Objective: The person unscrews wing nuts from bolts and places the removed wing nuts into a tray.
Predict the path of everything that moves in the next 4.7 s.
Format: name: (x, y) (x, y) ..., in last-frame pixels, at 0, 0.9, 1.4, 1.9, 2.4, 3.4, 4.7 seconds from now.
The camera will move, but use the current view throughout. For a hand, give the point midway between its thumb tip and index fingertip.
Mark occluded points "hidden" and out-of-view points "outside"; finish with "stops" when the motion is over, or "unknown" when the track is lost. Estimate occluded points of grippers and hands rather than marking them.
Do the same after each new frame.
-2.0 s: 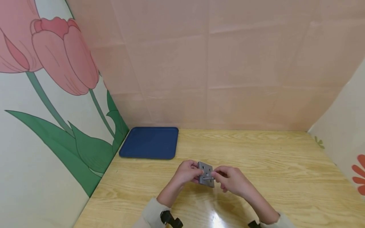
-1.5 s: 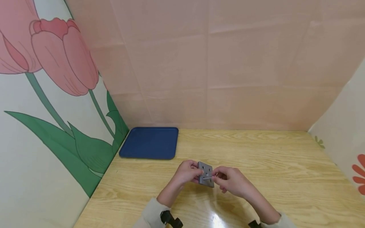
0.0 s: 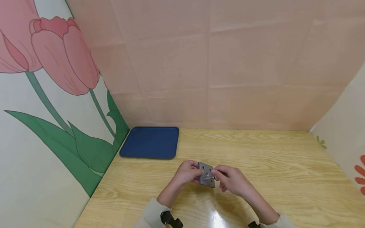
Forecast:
gray metal plate with holes and bolt: (206, 175) (204, 175) (203, 176) (201, 181) (199, 185) (198, 188) (198, 188)
silver wing nut: (216, 177) (219, 178) (215, 171) (201, 155) (187, 149) hidden (167, 150)
left hand: (210, 171) (208, 171) (206, 173) (202, 177) (200, 182) (198, 185) (198, 186)
right hand: (218, 174) (225, 176) (219, 166) (206, 155) (193, 149) (172, 149) (186, 143)

